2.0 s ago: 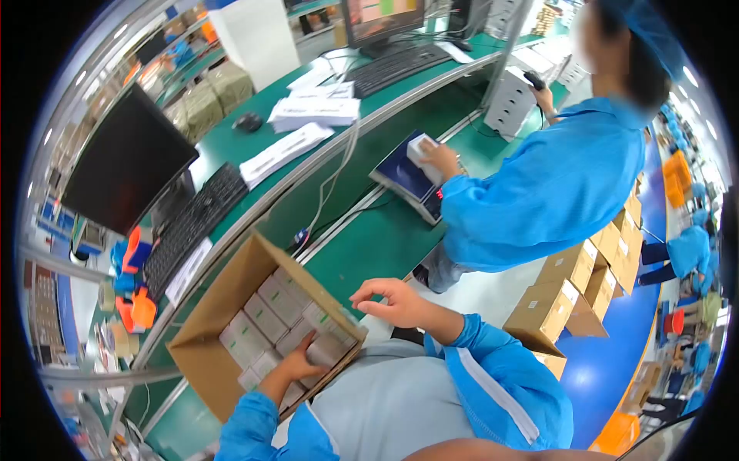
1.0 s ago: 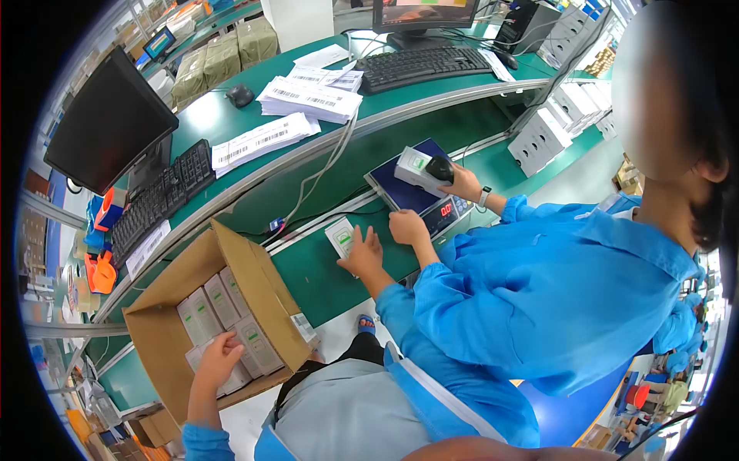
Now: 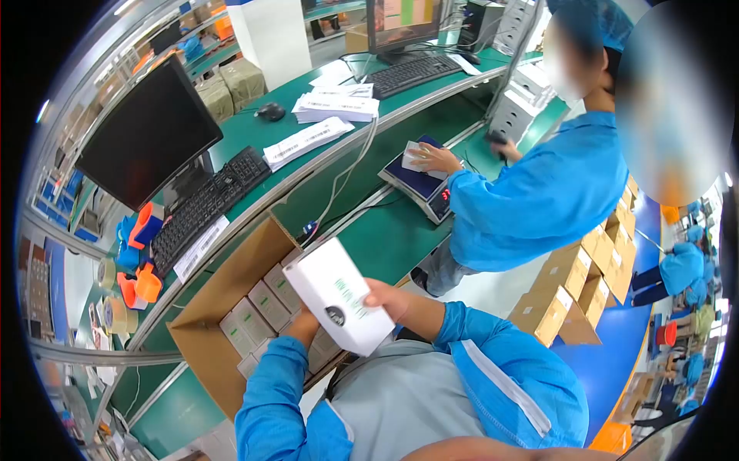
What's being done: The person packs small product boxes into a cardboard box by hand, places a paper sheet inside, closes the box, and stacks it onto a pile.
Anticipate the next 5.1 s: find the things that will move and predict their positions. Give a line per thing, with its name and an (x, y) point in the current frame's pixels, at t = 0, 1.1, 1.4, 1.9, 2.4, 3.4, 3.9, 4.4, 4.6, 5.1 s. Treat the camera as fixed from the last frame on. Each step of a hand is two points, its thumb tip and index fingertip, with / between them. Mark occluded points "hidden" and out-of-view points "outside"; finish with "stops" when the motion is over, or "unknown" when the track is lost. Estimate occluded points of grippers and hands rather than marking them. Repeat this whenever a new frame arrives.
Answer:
small white product box with green label: hidden (238, 313) (252, 329) (259, 326) (276, 340) (313, 337) (315, 333) stops
small white product box with green label: (338, 296) (273, 266) (288, 285) hidden hidden (334, 310) stops
small white product box with green label: (424, 159) (424, 159) (424, 159) (424, 159) (424, 159) (378, 227) (250, 304) (239, 324) (247, 321) (245, 315)
left hand: (343, 314)/(324, 279) (224, 315)/(205, 301) (257, 317)/(236, 301) (254, 319)/(240, 300) (263, 334)/(255, 317) (311, 301)/(300, 293) (254, 318)/(242, 297) (227, 320)/(231, 314) (237, 318)/(240, 320) (262, 325)/(226, 315)
right hand: (367, 299)/(331, 284) (291, 295)/(273, 250) (306, 308)/(288, 269) (302, 337)/(281, 314) (313, 339)/(292, 311) (374, 232)/(392, 212) (338, 335)/(307, 300) (340, 329)/(333, 315) (337, 325)/(336, 315) (342, 330)/(348, 322)

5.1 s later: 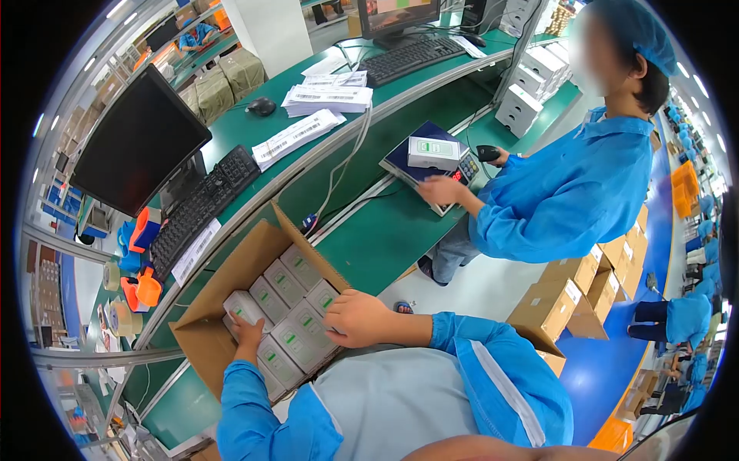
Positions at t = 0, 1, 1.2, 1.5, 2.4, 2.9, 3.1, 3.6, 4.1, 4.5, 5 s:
small white product box with green label: (433, 153) (374, 216) (377, 213) (315, 211) (224, 332) (225, 326) (226, 326) (224, 324) (230, 331) stops
small white product box with green label: hidden hidden hidden (431, 147) (431, 147) (431, 147) (431, 147) (381, 205) (362, 187) (256, 285) hidden
left hand: (262, 321)/(228, 311) (302, 336)/(285, 320) (301, 338)/(284, 320) (294, 321)/(235, 286) (226, 327)/(202, 328) (222, 324)/(208, 322) (222, 328)/(207, 326) (237, 322)/(209, 329) (255, 312)/(230, 301) (255, 316)/(241, 302) (279, 313)/(257, 295)
right hand: (332, 335)/(338, 327) (380, 244)/(375, 218) (375, 227)/(377, 198) (308, 277)/(308, 222) (336, 318)/(330, 308) (343, 316)/(337, 308) (351, 280)/(348, 270) (389, 221)/(388, 196) (358, 217)/(321, 207) (263, 306)/(262, 280) (291, 358)/(282, 344)

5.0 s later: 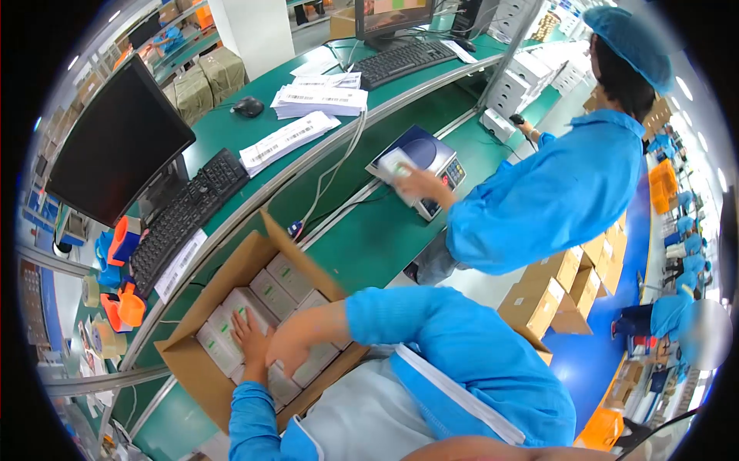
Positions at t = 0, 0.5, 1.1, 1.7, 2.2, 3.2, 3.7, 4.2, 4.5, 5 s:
brown cardboard carton: (260, 323) (260, 323) (260, 323) (260, 323) (260, 323) (260, 323) (260, 323) (260, 323) (269, 339) (268, 348)
white barcode paper sheet: (352, 314) (352, 314) (352, 314) (352, 314) (352, 314) (352, 314) (295, 309) (234, 300) (274, 335) (274, 335)
small white product box with green label: (398, 173) (375, 225) (239, 285) (267, 287) (264, 292) (256, 296) stops
small white product box with green label: (498, 124) (498, 124) (498, 124) (498, 124) (498, 124) (303, 282) (283, 273) (275, 280) stops
left hand: (268, 325)/(244, 308) (267, 320)/(243, 308) (276, 313)/(234, 275) (273, 287)/(261, 279) (270, 289)/(257, 285) (286, 315)/(268, 298) (286, 318)/(265, 300) (221, 374)/(218, 365) (220, 386)/(189, 374) (190, 371)/(170, 366)
right hand: (291, 375)/(279, 361) (369, 232)/(377, 198) (283, 312)/(251, 267) (338, 319)/(330, 307) (392, 280)/(385, 272) (265, 296)/(251, 265) (271, 297)/(272, 277) (245, 325)/(238, 321) (260, 303)/(241, 286) (328, 310)/(308, 294)

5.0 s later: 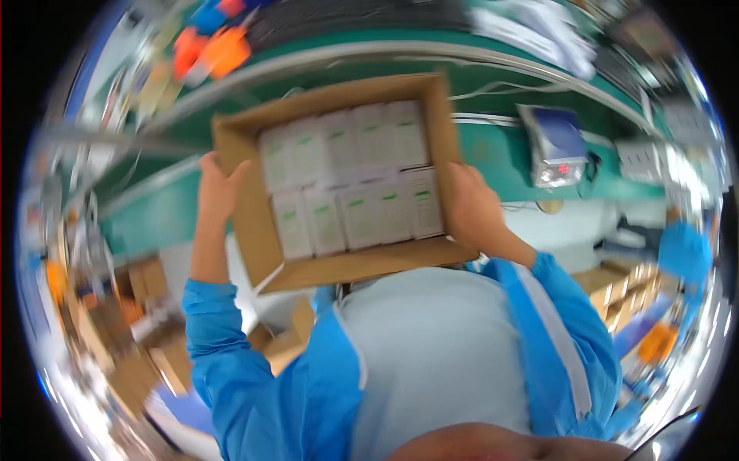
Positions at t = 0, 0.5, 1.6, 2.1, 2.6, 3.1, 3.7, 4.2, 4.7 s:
brown cardboard carton: (344, 184) (347, 165) (351, 179) (354, 215) (231, 337) (167, 381) (166, 409) (161, 403) (161, 382)
left hand: (241, 161)/(216, 145) (352, 143)/(330, 132) (274, 215)/(293, 217) (309, 289)/(326, 286) (253, 406)/(266, 394) (214, 429)/(216, 422) (193, 433)/(190, 424) (182, 424)/(181, 417) (178, 405)/(181, 399)
right hand: (460, 193)/(454, 165) (387, 219)/(378, 203) (417, 155)/(434, 158) (421, 163)/(423, 165) (223, 264)/(235, 257) (133, 335)/(141, 328) (133, 385)/(135, 377) (137, 383)/(139, 376) (148, 365)/(146, 357)

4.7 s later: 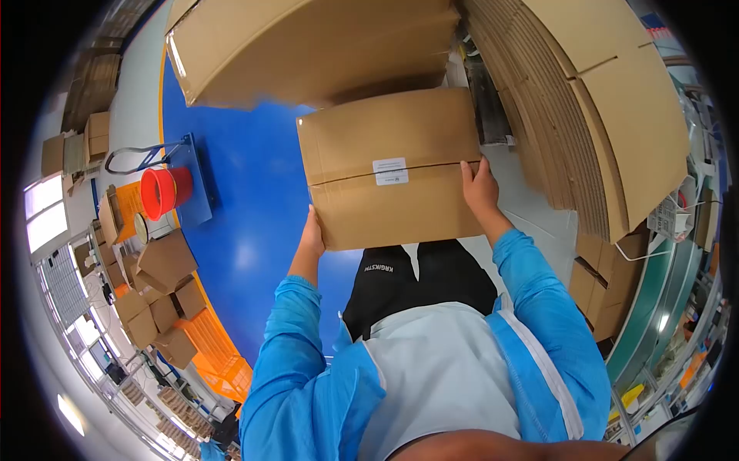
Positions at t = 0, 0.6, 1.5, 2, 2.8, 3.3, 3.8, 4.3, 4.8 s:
brown cardboard carton: (393, 171) (389, 159) (391, 152) hidden hidden hidden hidden hidden hidden
left hand: (313, 205)/(330, 202) (321, 202)/(326, 202) (381, 184)/(375, 188) (601, 440)/(605, 431) unknown
right hand: (463, 162)/(479, 154) (462, 156)/(478, 149) (464, 372)/(462, 370) outside outside outside (484, 438)/(477, 435) (500, 456)/(495, 453) (476, 449)/(472, 446)

